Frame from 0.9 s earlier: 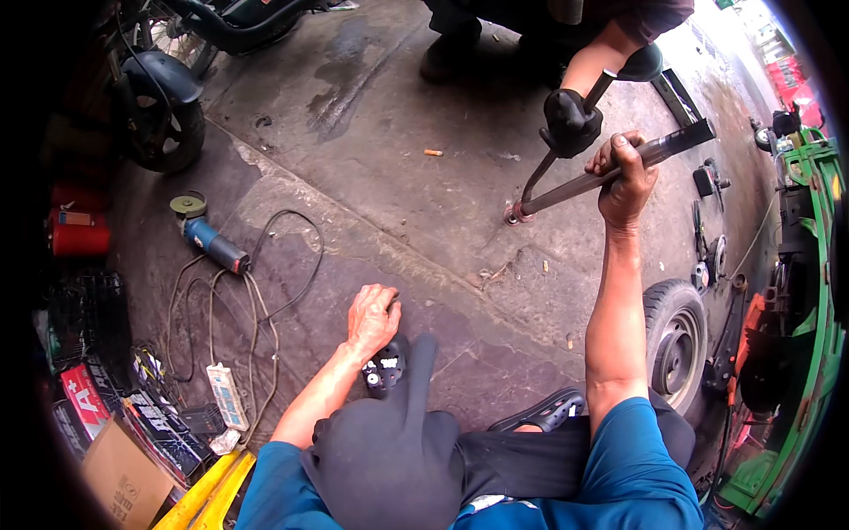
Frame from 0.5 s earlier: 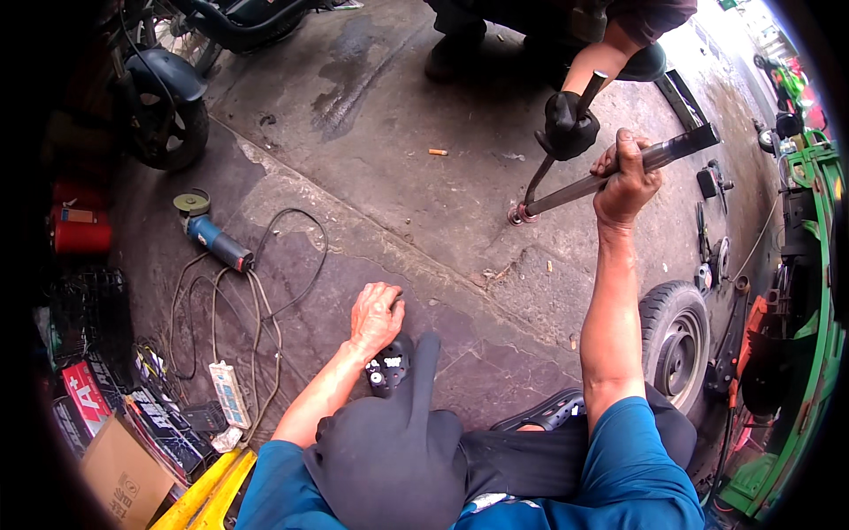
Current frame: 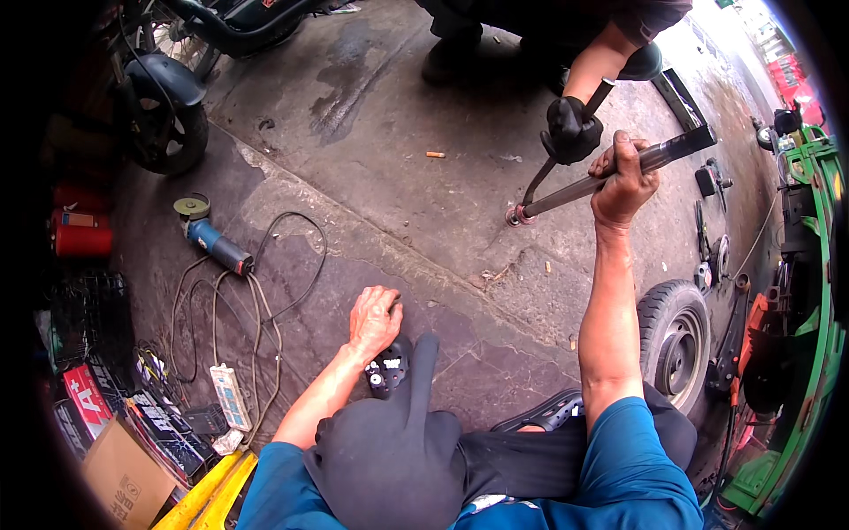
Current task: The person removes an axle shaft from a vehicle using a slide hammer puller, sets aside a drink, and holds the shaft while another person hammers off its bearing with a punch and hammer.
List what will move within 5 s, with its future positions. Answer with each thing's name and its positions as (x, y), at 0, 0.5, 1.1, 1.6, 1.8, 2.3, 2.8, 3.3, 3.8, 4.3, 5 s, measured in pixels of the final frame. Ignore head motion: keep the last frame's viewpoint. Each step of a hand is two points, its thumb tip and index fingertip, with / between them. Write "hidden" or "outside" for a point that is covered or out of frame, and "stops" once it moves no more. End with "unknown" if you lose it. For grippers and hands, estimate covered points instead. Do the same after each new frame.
steel axle shaft with bearing: (597, 182) (596, 189) (608, 194) (597, 184) (597, 184) (594, 184) (592, 193) (605, 180) (599, 148) (609, 170) (557, 278)
left hand: (398, 307)/(396, 296) (397, 307)/(395, 297) (400, 306)/(398, 295) (400, 306)/(399, 295) (399, 305)/(398, 293) (399, 306)/(397, 295) (395, 305)/(393, 295) (399, 306)/(397, 296) (399, 308)/(397, 297) (408, 315)/(406, 304) (435, 251)/(425, 232)
right hand: (621, 133)/(625, 143) (625, 140)/(627, 149) (628, 162)/(630, 156) (614, 135)/(614, 148) (618, 135)/(616, 150) (615, 136)/(613, 150) (617, 142)/(611, 153) (638, 136)/(632, 156) (621, 112)/(618, 108) (659, 132)/(645, 149) (674, 289)/(651, 293)

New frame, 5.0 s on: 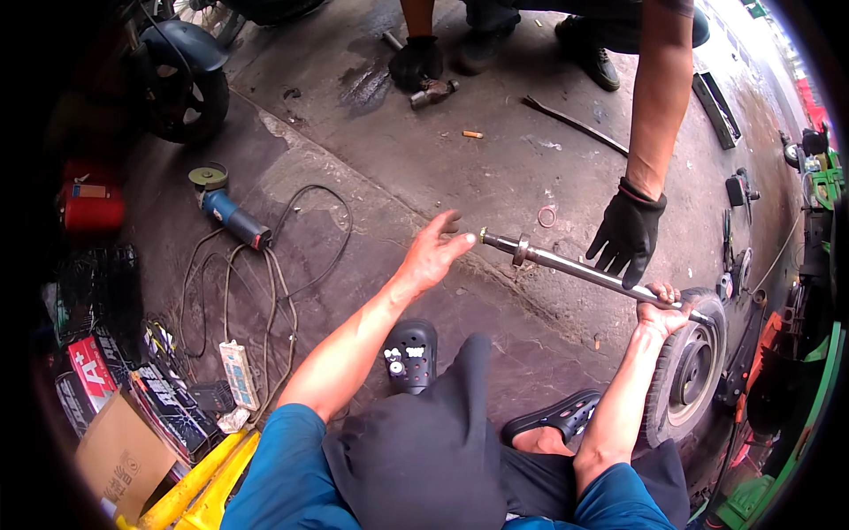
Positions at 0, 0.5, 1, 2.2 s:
steel axle shaft with bearing: (586, 272) (579, 231) (604, 152) (579, 220)
left hand: (468, 234)/(457, 213) (474, 189)/(477, 195) (523, 85)/(523, 98) (540, 188)/(535, 174)
right hand: (700, 296)/(679, 298) (680, 250)/(658, 252) (684, 193)/(666, 187) (638, 244)/(629, 241)

